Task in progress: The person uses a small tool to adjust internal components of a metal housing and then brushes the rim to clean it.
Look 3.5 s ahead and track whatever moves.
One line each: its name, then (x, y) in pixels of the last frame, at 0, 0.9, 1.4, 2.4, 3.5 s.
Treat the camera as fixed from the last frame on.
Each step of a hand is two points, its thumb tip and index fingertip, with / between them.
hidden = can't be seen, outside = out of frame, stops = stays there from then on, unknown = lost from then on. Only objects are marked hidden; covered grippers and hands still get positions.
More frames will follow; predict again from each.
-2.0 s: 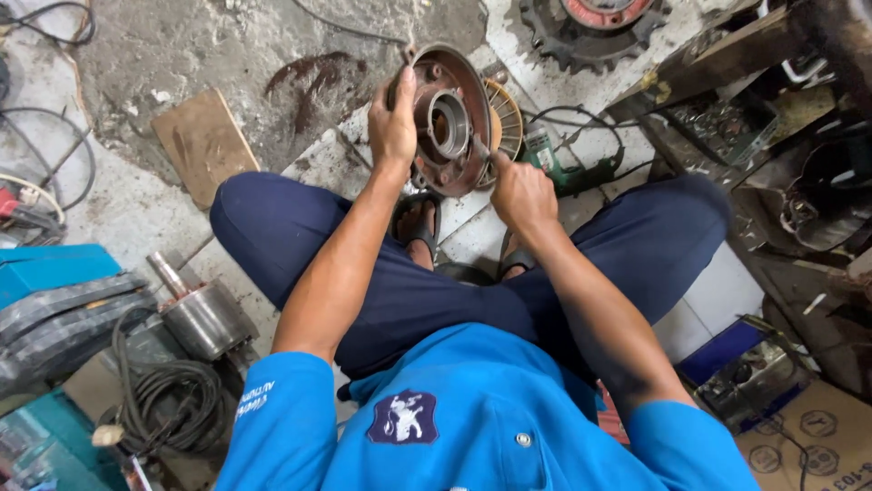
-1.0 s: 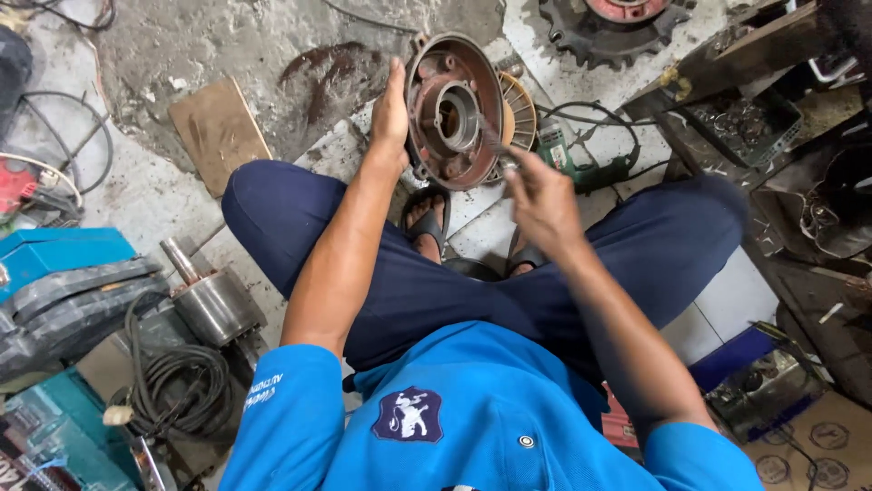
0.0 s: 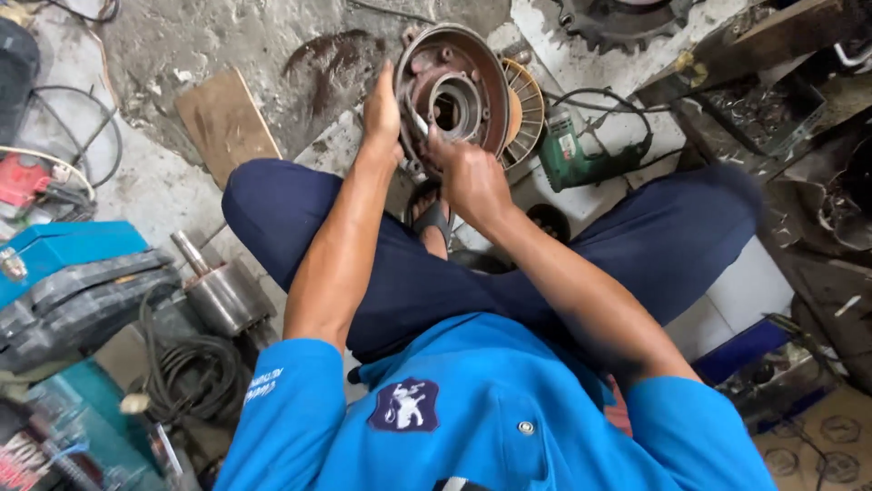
small metal scraping tool: (425, 130) (461, 148) (491, 70) (486, 151) (498, 112)
left hand: (383, 66)/(415, 74) (386, 74)/(417, 78) (412, 62)/(416, 61) (418, 49)/(418, 53) (410, 75)/(414, 52)
right hand: (452, 164)/(432, 131) (486, 171)/(475, 148) (504, 85)/(497, 62) (498, 155)/(515, 175) (513, 126)/(516, 145)

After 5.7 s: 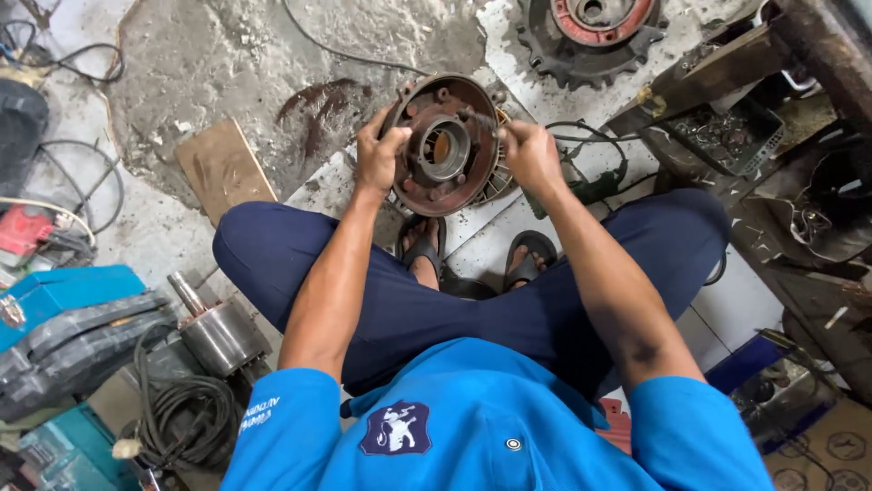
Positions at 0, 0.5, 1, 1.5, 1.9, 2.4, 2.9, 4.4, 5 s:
round rusty metal housing: (441, 146) (439, 148) (443, 152) (446, 155) (441, 150) (446, 146) (444, 147) (484, 133) (513, 142)
small metal scraping tool: (492, 127) (478, 127) (489, 142) (482, 124) (449, 132) (470, 112) hidden (524, 120) (540, 155)
left hand: (417, 132)/(416, 112) (406, 134)/(408, 120) (412, 138)/(413, 124) (426, 134)/(425, 117) (390, 110)/(401, 102) (393, 112)/(410, 108) (390, 117)/(407, 116) (463, 102)/(499, 107) (493, 120)/(500, 100)
right hand: (499, 138)/(495, 137) (484, 133)/(477, 125) (494, 148)/(490, 152) (496, 138)/(491, 135) (455, 143)/(453, 146) (469, 139)/(465, 142) (457, 172)/(457, 161) (540, 133)/(543, 150) (565, 176)/(570, 162)

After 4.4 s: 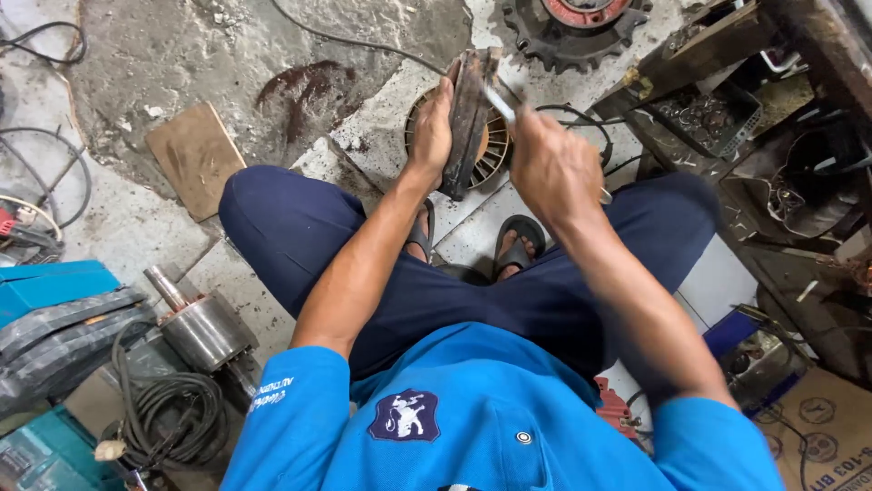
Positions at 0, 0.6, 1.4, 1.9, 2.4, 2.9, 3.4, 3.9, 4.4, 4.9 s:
round rusty metal housing: (466, 123) (494, 132) (447, 124) (427, 127) (418, 129) (425, 131) (417, 130) (352, 126) (344, 126) (353, 118)
small metal scraping tool: (505, 106) (522, 141) (509, 179) (481, 154) (467, 155) (458, 202) (527, 153) (520, 144) (487, 155) (468, 142)
yellow spool with finned top: (465, 138) (465, 138) (465, 138) (465, 138) (465, 138) (465, 138) (465, 138) (465, 138) (371, 148) (395, 157)
left hand: (444, 91)/(479, 96) (473, 110)/(479, 90) (417, 86)/(450, 78) (404, 97)/(409, 89) (405, 108)/(406, 114) (391, 109)/(403, 110) (371, 103)/(383, 95) (360, 114)/(331, 74) (371, 131)/(329, 75) (385, 137)/(338, 74)
right hand: (521, 119)/(525, 135) (546, 161)/(551, 146) (532, 194)/(527, 200) (493, 167)/(497, 176) (488, 171)/(503, 182) (475, 208)/(483, 213) (535, 164)/(535, 180) (521, 160)/(525, 165) (477, 175)/(495, 165) (445, 165)/(452, 157)

